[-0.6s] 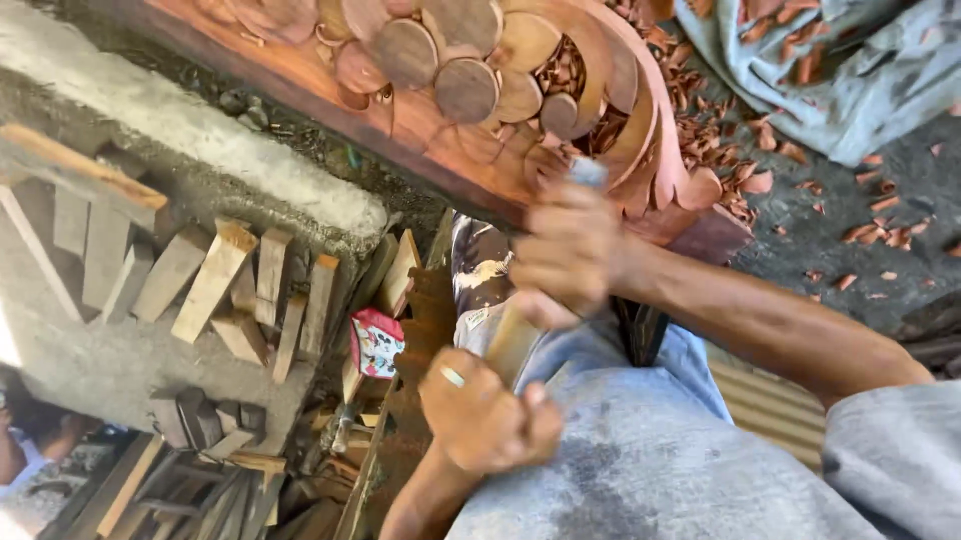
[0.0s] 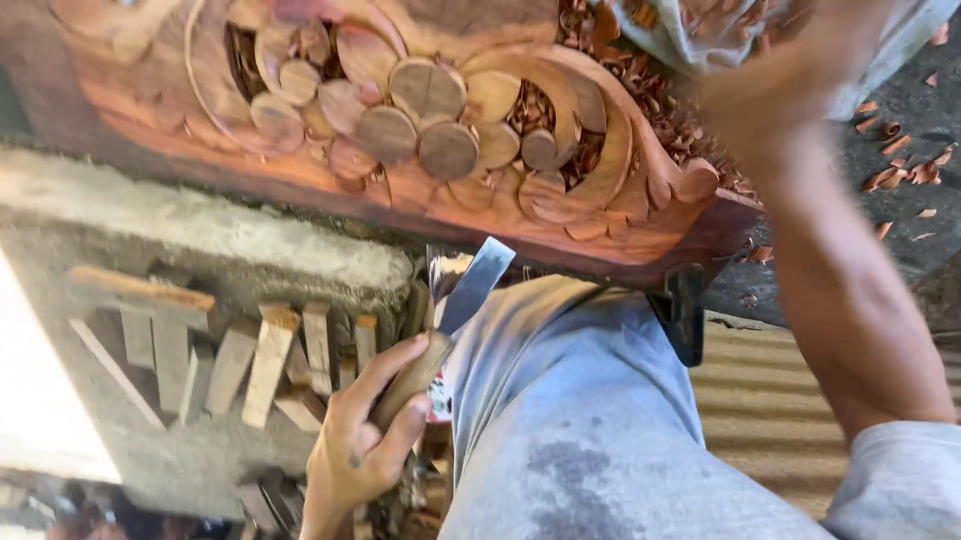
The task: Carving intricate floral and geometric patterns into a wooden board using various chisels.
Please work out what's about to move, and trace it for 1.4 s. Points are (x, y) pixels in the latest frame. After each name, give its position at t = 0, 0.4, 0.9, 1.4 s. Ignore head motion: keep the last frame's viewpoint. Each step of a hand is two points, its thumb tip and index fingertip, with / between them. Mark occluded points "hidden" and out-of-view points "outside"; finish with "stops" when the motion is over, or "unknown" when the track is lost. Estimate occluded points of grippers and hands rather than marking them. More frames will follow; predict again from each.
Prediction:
flat chisel with wooden handle: (438, 342) (495, 302) (519, 293) (520, 291)
left hand: (427, 405)/(428, 345) (492, 352)/(487, 312) (512, 339)/(508, 313) (520, 337)/(515, 313)
right hand: (534, 204)/(553, 93) (487, 351)/(474, 289) (487, 297)/(518, 280) (493, 291)/(525, 276)

